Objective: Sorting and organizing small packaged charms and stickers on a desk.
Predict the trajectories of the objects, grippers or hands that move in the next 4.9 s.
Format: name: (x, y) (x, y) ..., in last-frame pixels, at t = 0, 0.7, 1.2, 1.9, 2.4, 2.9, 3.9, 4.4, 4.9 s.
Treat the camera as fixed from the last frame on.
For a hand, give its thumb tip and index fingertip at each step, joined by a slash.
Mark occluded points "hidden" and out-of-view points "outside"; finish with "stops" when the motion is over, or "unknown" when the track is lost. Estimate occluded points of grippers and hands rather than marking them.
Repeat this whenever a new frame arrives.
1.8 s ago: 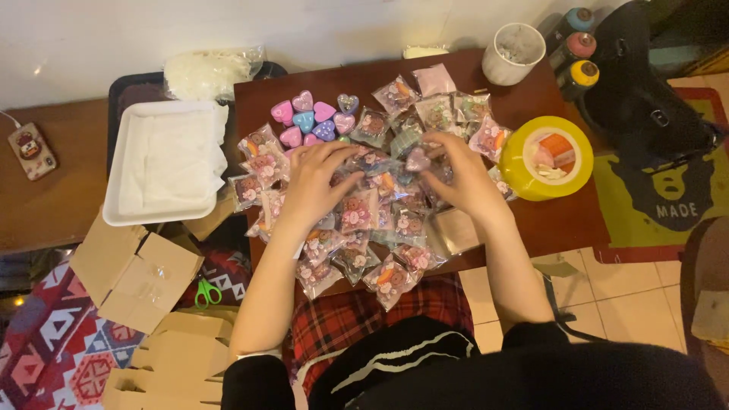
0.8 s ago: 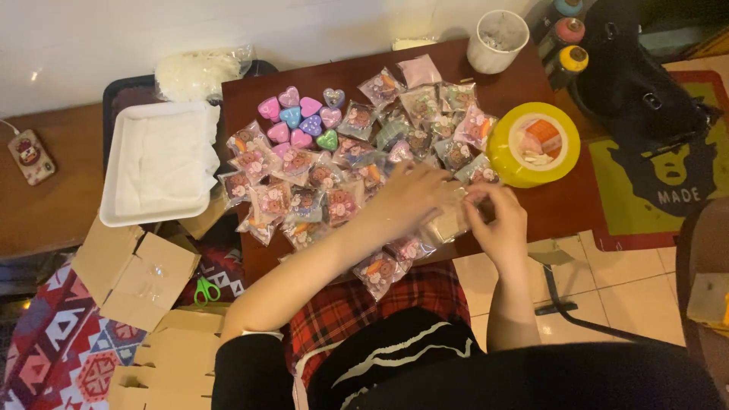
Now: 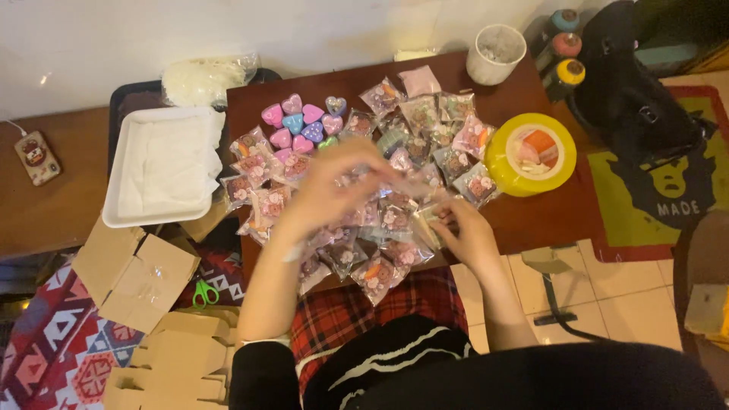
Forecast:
shiny pink heart charm: (400, 159) (370, 166) (351, 170) hidden hidden hidden hidden hidden hidden
pale pink plaid plastic pouch: (399, 184) (296, 140) (315, 153) (329, 167) (335, 173) (335, 178) (341, 171) (343, 172) (345, 176)
pack of empty plastic pouches: (433, 225) (417, 235) stops
left hand: (384, 179)/(390, 174) (300, 143)/(289, 138) (318, 158)/(304, 152) (334, 178)/(312, 169) (342, 178)/(340, 162) (345, 186)/(339, 166) (346, 181)/(334, 166) (342, 180)/(331, 164) (341, 178)/(327, 167)
right hand: (433, 224)/(441, 210) (386, 176)/(384, 141) (356, 176)/(360, 160) (363, 169)/(361, 156) (368, 171)/(363, 161) (364, 175)/(354, 166) (360, 177)/(362, 158) (366, 173)/(366, 165) (368, 170)/(367, 164)

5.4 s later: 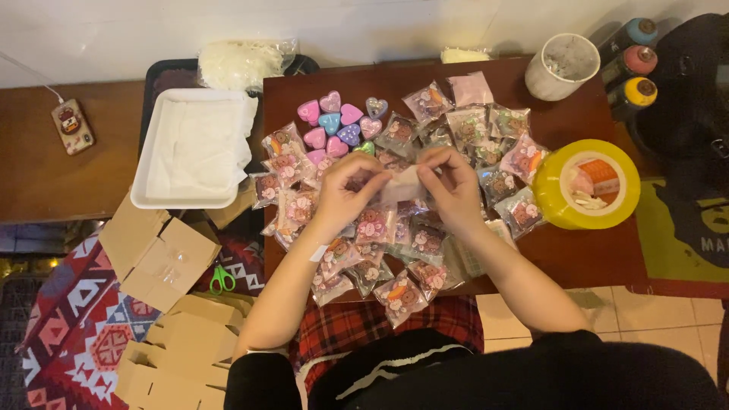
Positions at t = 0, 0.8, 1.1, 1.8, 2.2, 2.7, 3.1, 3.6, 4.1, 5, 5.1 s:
pale pink plaid plastic pouch: (402, 184) (405, 190) (402, 188) (397, 185) (399, 181) (469, 130) stops
green plaid plastic pouch: (472, 255) (472, 255) (472, 255) (472, 255) (472, 255) (472, 255) (472, 255) (485, 248) (489, 248) (350, 136) (336, 138)
pack of empty plastic pouches: (469, 257) (469, 257) (469, 257) (469, 257) (469, 257) (469, 257) (469, 257) (480, 253) (487, 255) (479, 259) (479, 259)
left hand: (387, 176)/(382, 173) (387, 177)/(384, 157) (379, 175)/(382, 169) (370, 169)/(379, 169) (380, 178)/(379, 152) (341, 150)/(341, 140) (344, 152)/(341, 144) (371, 155)/(366, 145) (483, 231)/(494, 203) (348, 143)/(337, 136) (334, 140)/(321, 137)
right hand: (422, 170)/(427, 167) (420, 172)/(419, 156) (423, 172)/(423, 163) (425, 176)/(416, 173) (423, 175)/(426, 158) (461, 163)/(461, 154) (468, 159)/(475, 147) (490, 240)/(503, 218) (496, 220)/(504, 211) (460, 227)/(461, 214) (429, 200)/(432, 186)

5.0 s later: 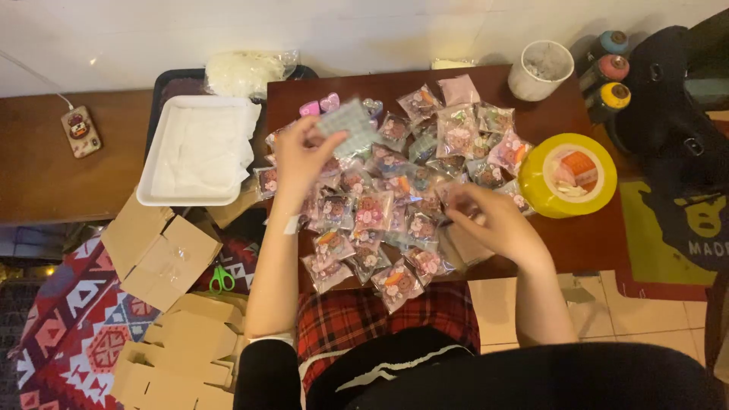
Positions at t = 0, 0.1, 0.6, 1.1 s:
green plaid plastic pouch: (347, 128) (334, 130) (317, 130) (307, 133)
left hand: (346, 137)/(336, 131) (333, 136)/(321, 133) (328, 135)/(307, 127) (320, 130)/(301, 131)
right hand: (450, 216)/(451, 204) (421, 188)/(424, 176) (359, 162)/(366, 131) (359, 163)/(361, 141)

